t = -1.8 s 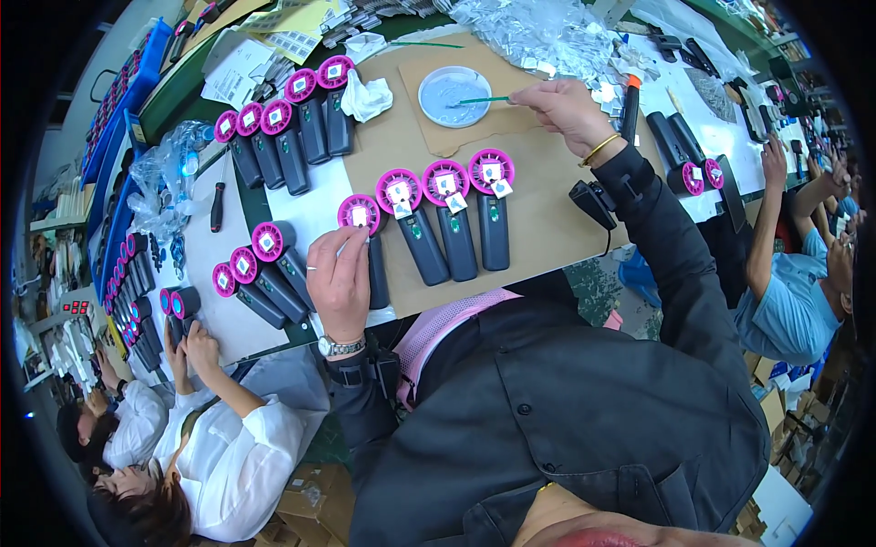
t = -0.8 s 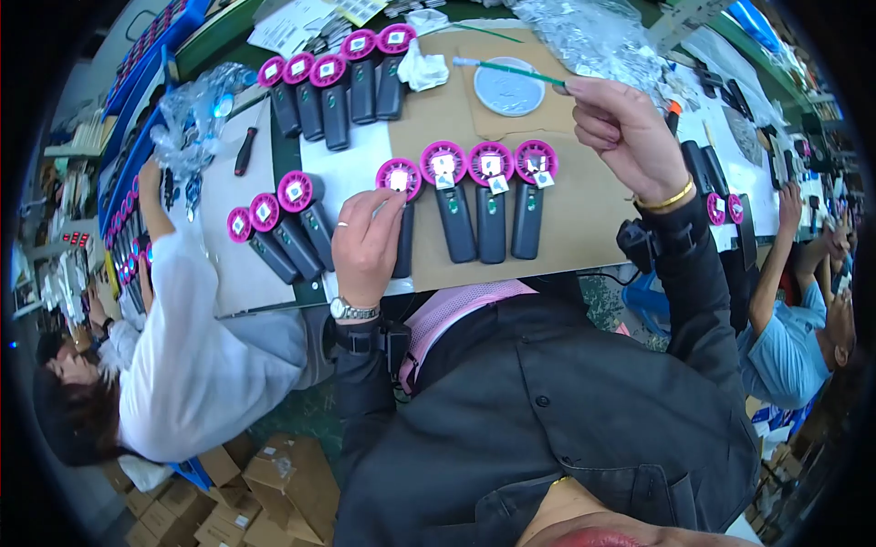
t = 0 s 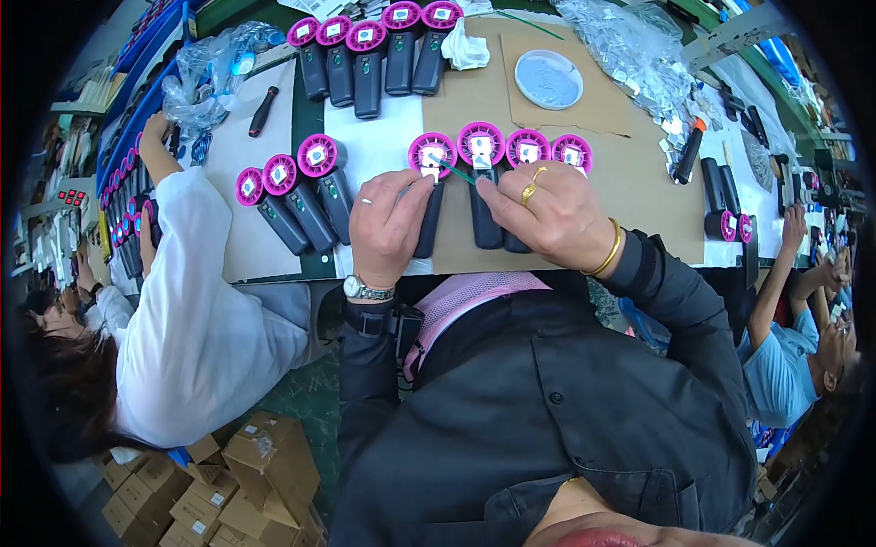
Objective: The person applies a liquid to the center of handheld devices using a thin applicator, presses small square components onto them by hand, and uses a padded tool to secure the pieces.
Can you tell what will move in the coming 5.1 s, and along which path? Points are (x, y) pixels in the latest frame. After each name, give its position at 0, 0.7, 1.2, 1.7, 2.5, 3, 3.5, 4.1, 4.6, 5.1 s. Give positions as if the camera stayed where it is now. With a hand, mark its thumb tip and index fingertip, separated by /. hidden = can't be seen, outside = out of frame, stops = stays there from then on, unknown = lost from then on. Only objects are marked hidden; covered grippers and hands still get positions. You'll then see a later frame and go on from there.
thin green applicator stick: (460, 174) (462, 184) (458, 193) (460, 192) (571, 109) stops
small silver square plate: hidden hidden hidden hidden hidden (659, 143) (640, 144) (571, 157) (567, 162) (562, 159)
left hand: (422, 191)/(426, 176) (418, 194)/(420, 181) (415, 184)/(409, 179) (417, 187)/(409, 183) (432, 204)/(423, 202) (521, 191)/(527, 155) (549, 187)/(565, 126) (551, 180)/(576, 109) (551, 184)/(572, 112) (552, 183)/(568, 119)
right hand: (507, 209)/(484, 187) (510, 217)/(488, 195) (507, 229)/(488, 211) (512, 221)/(501, 202) (629, 126)/(632, 114) (659, 145)/(663, 145) (636, 149)/(639, 141) (563, 152)/(569, 150) (560, 157)/(566, 148) (560, 153)/(568, 137)

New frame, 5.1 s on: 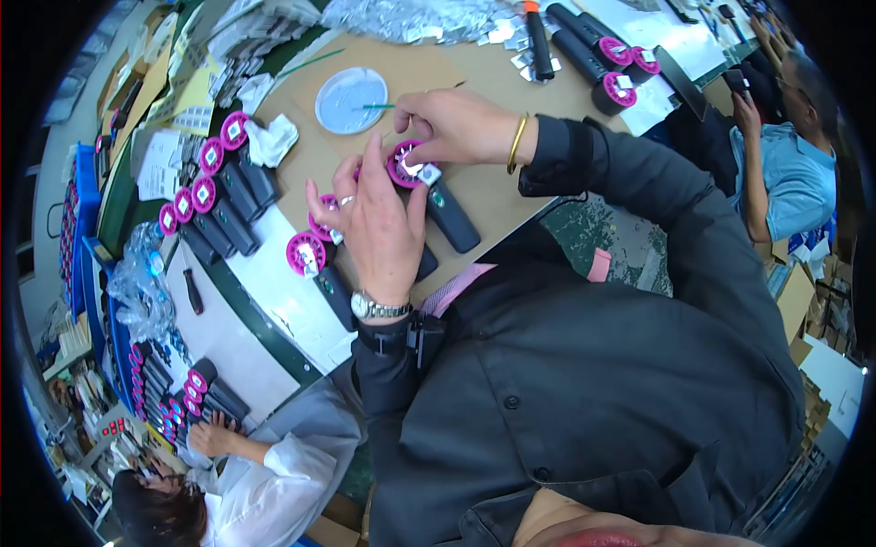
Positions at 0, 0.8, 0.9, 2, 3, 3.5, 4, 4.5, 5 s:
left hand: (421, 187)/(379, 132) (365, 213)/(338, 192) (365, 213)/(338, 192) (384, 209)/(335, 158) (382, 211)/(337, 165) (331, 236)/(296, 216) (338, 242)/(296, 222) (353, 237)/(295, 202) (353, 229)/(292, 194)
right hand: (411, 154)/(410, 132) (508, 66)/(509, 59) (506, 64)/(506, 58) (372, 178)/(374, 171) (382, 174)/(374, 151) (502, 34)/(504, 29) (494, 56)/(498, 46) (334, 190)/(329, 182) (335, 200)/(330, 196)

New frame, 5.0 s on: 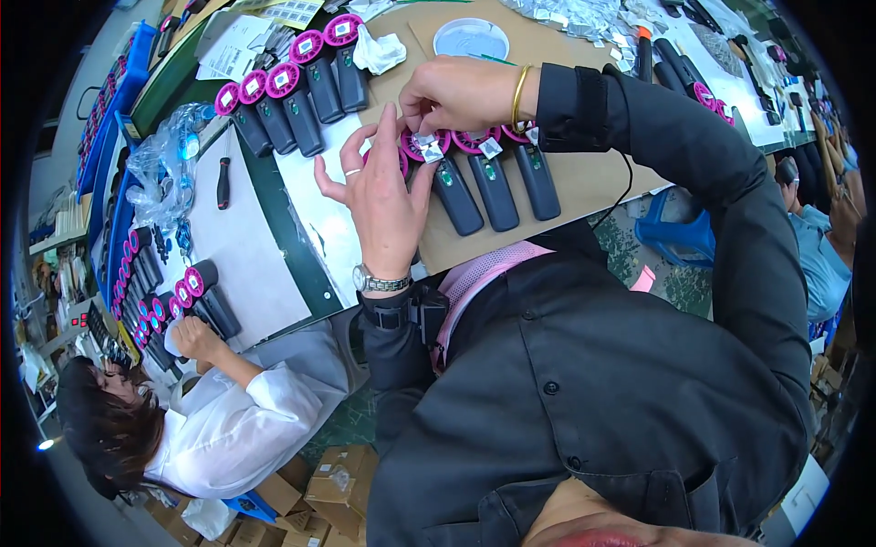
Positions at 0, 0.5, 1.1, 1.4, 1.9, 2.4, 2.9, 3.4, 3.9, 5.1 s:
left hand: (430, 165)/(390, 105) (431, 165)/(386, 105) (432, 168)/(391, 110) (433, 169)/(392, 112) (435, 170)/(394, 112) (435, 168)/(400, 111) (406, 183)/(347, 131) (375, 204)/(329, 168) (400, 199)/(348, 153) (406, 188)/(351, 139)
right hand: (425, 130)/(420, 125) (429, 137)/(428, 115) (426, 142)/(422, 117) (428, 141)/(426, 116) (437, 146)/(431, 119) (438, 147)/(425, 114) (557, 8)/(556, 4) (606, 57)/(613, 55) (613, 34)/(613, 29) (389, 158)/(391, 148)

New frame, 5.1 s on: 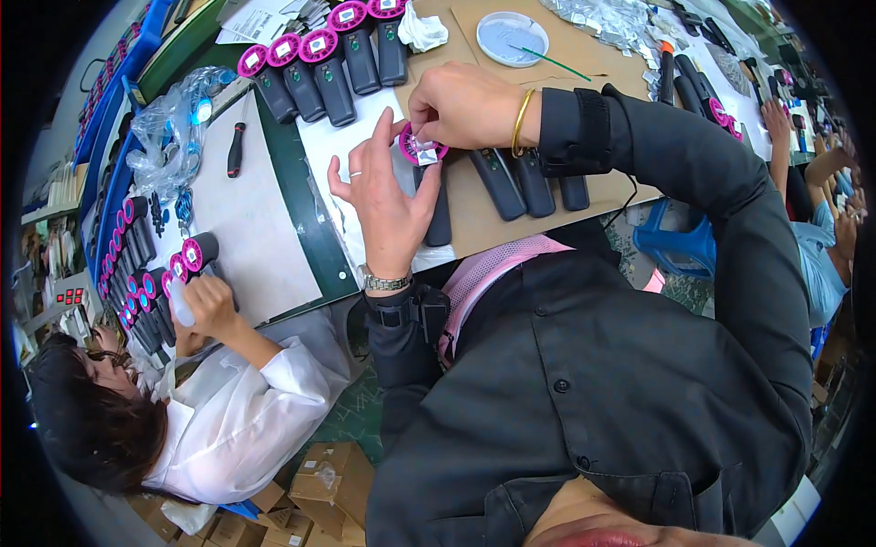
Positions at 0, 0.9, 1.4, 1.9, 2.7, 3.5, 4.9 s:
black handheld fan with pink head: (486, 164) (486, 164) (486, 164) (486, 164) (470, 152) stops
black handheld fan with pink head: (528, 164) (528, 164) (528, 164) (528, 164) (514, 154) (517, 160) (517, 160)
black handheld fan with pink head: (571, 179) (571, 179) (571, 179) (571, 179) (547, 146) (555, 153) (555, 153)
cloth-padded hammer with orange and black handle: (667, 49) (667, 49) (667, 49) (667, 49) (673, 34) (575, 111) (567, 112)
left hand: (438, 168)/(390, 110) (436, 168)/(394, 108) (434, 167)/(391, 118) (572, 217)/(577, 192) (522, 202)/(523, 168) (479, 175)/(445, 152) (480, 179)/(448, 152)
right hand: (424, 135)/(427, 125) (428, 143)/(437, 116) (423, 95)/(432, 82) (661, 79)/(670, 83) (677, 40)/(676, 49) (606, 144)/(581, 104) (616, 137)/(590, 101)

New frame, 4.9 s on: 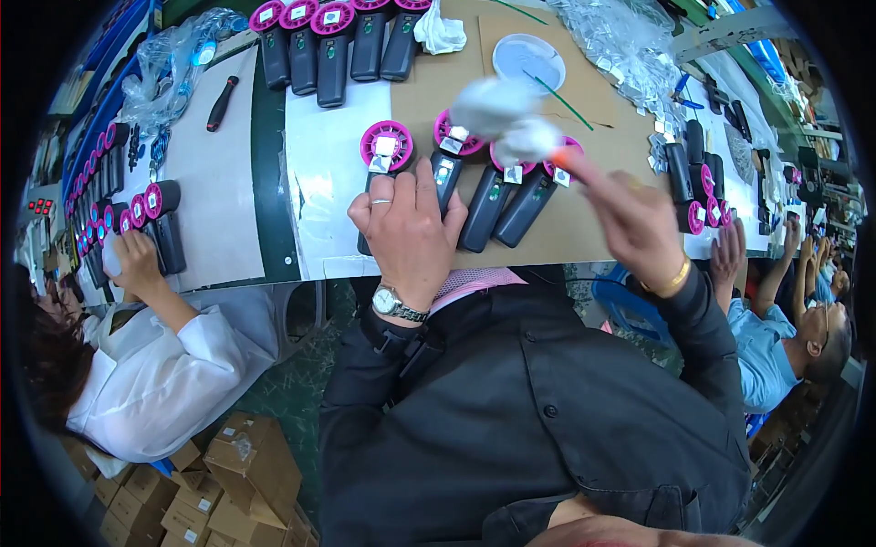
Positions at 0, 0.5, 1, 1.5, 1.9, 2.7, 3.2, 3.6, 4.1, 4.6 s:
cloth-padded hammer with orange and black handle: (558, 156) (571, 160) (582, 150) (483, 159) (480, 155) (526, 153) (507, 142) (518, 138) (703, 114) (685, 112)
left hand: (451, 198)/(425, 162) (452, 198)/(426, 161) (450, 198)/(423, 161) (403, 190)/(366, 171) (406, 188)/(374, 172) (407, 185)/(376, 166) (407, 185)/(375, 165) (403, 184)/(371, 166) (383, 184)/(343, 167) (389, 176)/(368, 147)
right hand: (602, 193)/(587, 151) (602, 199)/(584, 154) (606, 193)/(596, 145) (534, 194)/(500, 153) (535, 188)/(498, 148) (556, 190)/(527, 145) (547, 180)/(523, 136) (567, 176)/(538, 133) (696, 133)/(693, 117) (672, 111)/(664, 105)

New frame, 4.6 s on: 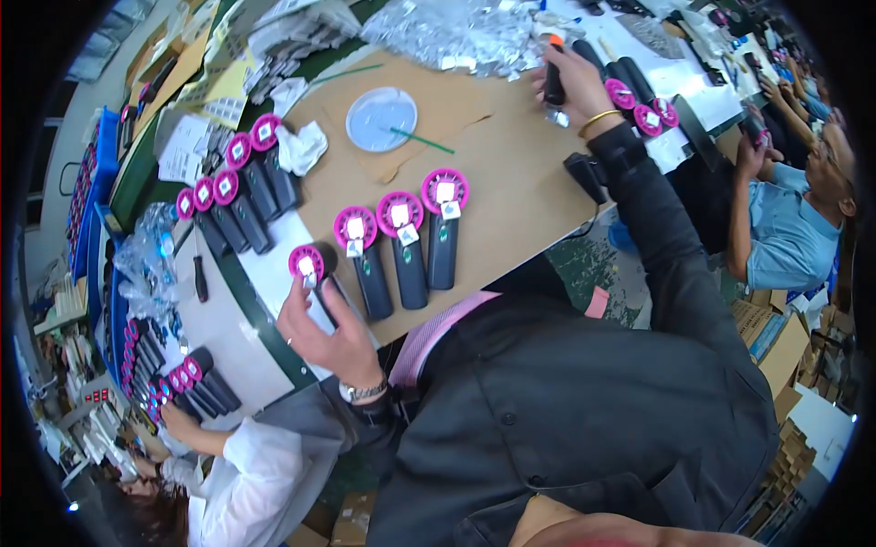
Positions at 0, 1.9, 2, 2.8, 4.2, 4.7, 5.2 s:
cloth-padded hammer with orange and black handle: (556, 44) (544, 87) stops
left hand: (327, 285)/(298, 277) (448, 215)/(420, 148) (447, 216)/(420, 148) (397, 244)/(389, 181) (413, 231)/(364, 174) (370, 259)/(327, 205) (360, 248)/(322, 196)
right hand: (546, 52)/(540, 49) (459, 211)/(443, 190) (458, 212)/(442, 191) (421, 230)/(407, 215) (416, 216)/(406, 205) (402, 235)/(387, 218) (370, 231)/(354, 219)

